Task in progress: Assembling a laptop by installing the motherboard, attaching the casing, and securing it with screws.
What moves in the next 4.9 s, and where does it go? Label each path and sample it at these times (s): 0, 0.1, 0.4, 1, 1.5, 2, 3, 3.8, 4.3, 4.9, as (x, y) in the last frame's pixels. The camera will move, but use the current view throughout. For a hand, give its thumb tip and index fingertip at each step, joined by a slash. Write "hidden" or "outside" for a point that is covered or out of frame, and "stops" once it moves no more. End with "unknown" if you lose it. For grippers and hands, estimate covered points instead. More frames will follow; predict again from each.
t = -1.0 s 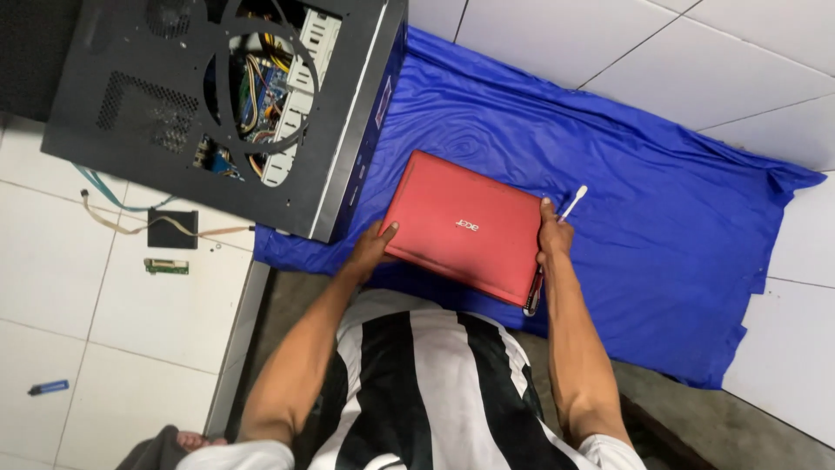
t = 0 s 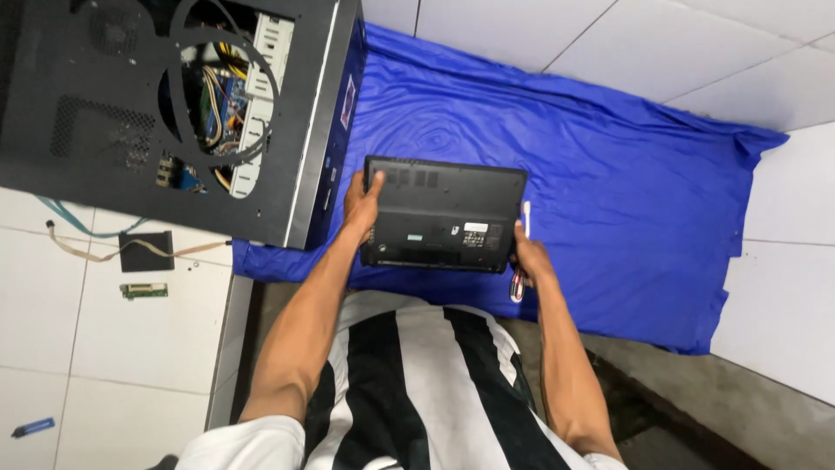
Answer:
white and purple toothbrush: (527, 225) (527, 225) (527, 225) (524, 266) (362, 371) (255, 332) (387, 325) (383, 341) (386, 357) (377, 359)
left hand: (381, 169)/(370, 167) (378, 176)/(371, 171) (385, 195)/(372, 169) (369, 234)/(358, 231) (369, 243)/(360, 219) (376, 238)/(369, 224) (368, 240)/(365, 212) stops
right hand: (510, 221)/(510, 250) (514, 219)/(520, 243) (510, 225)/(518, 247) (503, 239)/(519, 236) (445, 267)/(431, 248) (416, 233)/(397, 222) (458, 265)/(450, 247) (437, 272)/(422, 258) (473, 260)/(459, 251) (456, 266)/(441, 254)

